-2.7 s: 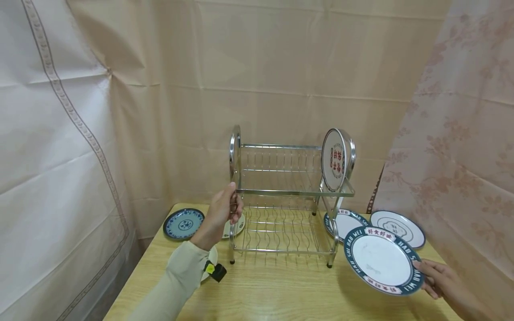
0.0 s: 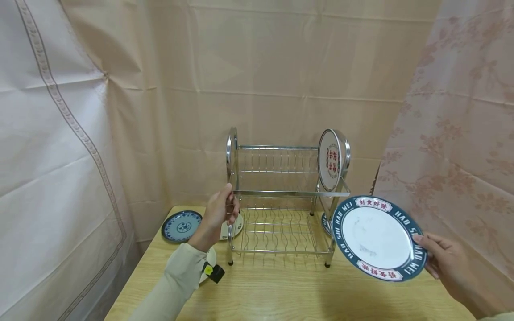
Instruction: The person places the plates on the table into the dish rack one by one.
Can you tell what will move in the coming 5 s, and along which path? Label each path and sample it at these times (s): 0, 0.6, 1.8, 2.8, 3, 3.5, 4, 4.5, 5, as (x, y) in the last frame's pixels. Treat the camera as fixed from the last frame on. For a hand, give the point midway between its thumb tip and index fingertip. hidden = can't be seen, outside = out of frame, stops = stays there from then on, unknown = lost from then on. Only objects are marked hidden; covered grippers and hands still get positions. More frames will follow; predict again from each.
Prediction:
white plate with teal lettered rim: (379, 238) (378, 238) (373, 213) (362, 188) (360, 183) (350, 176) (346, 169) (342, 161) (339, 153)
right hand: (416, 243) (415, 241) (410, 217) (397, 194) (395, 191) (385, 183) (380, 176) (375, 168) (368, 161)

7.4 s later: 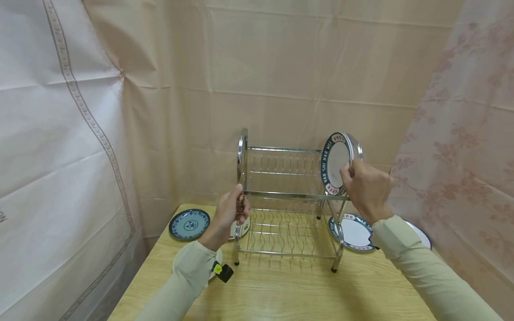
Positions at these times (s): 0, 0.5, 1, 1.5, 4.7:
right hand: (353, 171) (352, 171) (355, 179) (367, 183) unknown

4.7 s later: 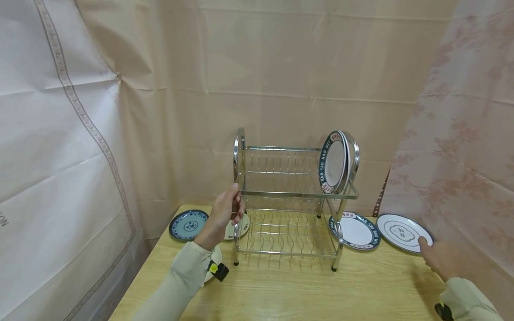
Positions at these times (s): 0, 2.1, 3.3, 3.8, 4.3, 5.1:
white plate with thin blue rim and center emblem: (404, 233) hidden hidden hidden (406, 228) (414, 226)

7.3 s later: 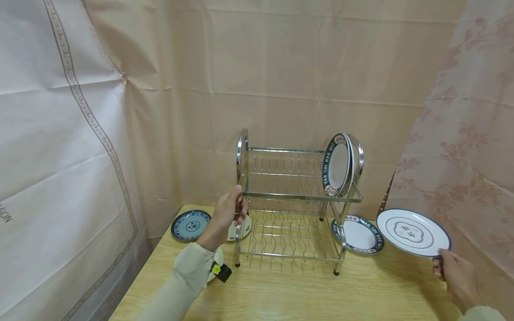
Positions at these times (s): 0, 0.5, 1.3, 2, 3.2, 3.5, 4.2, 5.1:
white plate with thin blue rim and center emblem: (413, 232) (415, 232) (416, 227) (415, 225) (413, 217) (413, 214) (410, 213) (398, 207)
right hand: (438, 252) (441, 252) (443, 250) (443, 248) (446, 241) (446, 239) (443, 239) (437, 231)

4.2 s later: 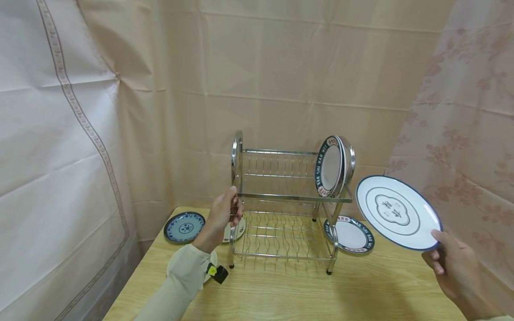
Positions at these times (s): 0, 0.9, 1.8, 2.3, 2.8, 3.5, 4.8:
white plate with thin blue rim and center emblem: (398, 212) (388, 206) (380, 196) (371, 188) (362, 180) (356, 168) (338, 158)
right hand: (430, 236) (424, 229) (415, 212) (407, 207) (398, 197) (388, 188) (364, 173)

